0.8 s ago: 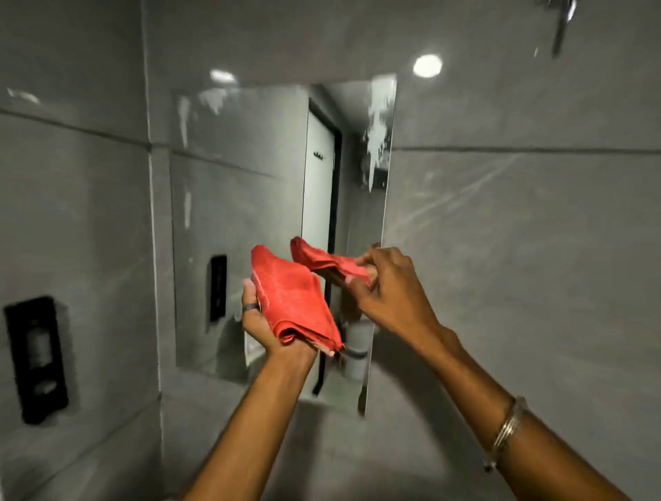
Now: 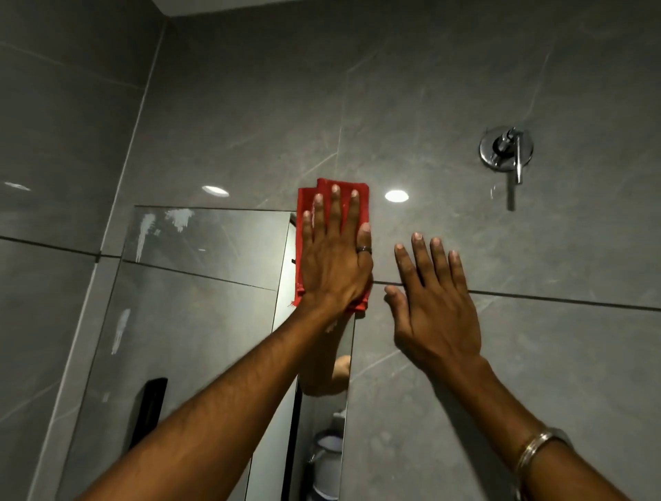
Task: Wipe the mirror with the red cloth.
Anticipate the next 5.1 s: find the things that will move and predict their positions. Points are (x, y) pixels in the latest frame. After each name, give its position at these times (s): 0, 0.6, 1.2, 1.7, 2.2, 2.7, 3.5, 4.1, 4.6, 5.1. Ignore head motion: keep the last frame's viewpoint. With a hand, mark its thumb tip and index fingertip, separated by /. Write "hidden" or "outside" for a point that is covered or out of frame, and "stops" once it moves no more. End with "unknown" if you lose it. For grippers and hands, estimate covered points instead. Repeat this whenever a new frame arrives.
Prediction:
red cloth: (333, 244) (340, 245) (318, 403) outside (333, 286) (284, 250) (146, 240) (118, 341) outside outside
left hand: (364, 230)/(343, 193) (371, 233)/(354, 195) (355, 398)/(335, 356) outside (367, 277)/(350, 236) (316, 249)/(306, 208) (156, 221)/(142, 194) (133, 328)/(125, 299) outside/(68, 486) outside
right hand: (392, 287)/(407, 244) (392, 292)/(406, 250) (382, 368)/(398, 323) outside/(379, 454) (381, 297)/(391, 257) (342, 243)/(350, 204) (204, 260)/(212, 222) (123, 396)/(138, 344) outside/(137, 494) outside

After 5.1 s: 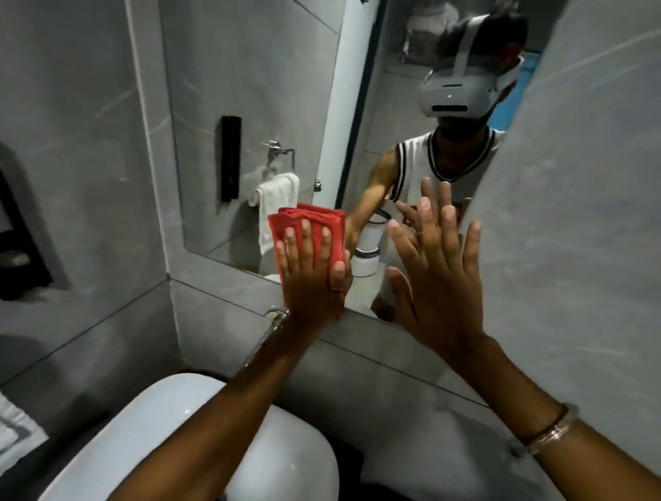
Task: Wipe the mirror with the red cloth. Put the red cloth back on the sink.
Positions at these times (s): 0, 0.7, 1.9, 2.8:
red cloth: (308, 251) (474, 127) (488, 369) outside
left hand: (338, 255)/(314, 224) (536, 111)/(520, 41) (481, 317)/(493, 322) outside
right hand: (394, 262)/(404, 218) (580, 119)/(635, 30) (557, 340)/(541, 320) outside

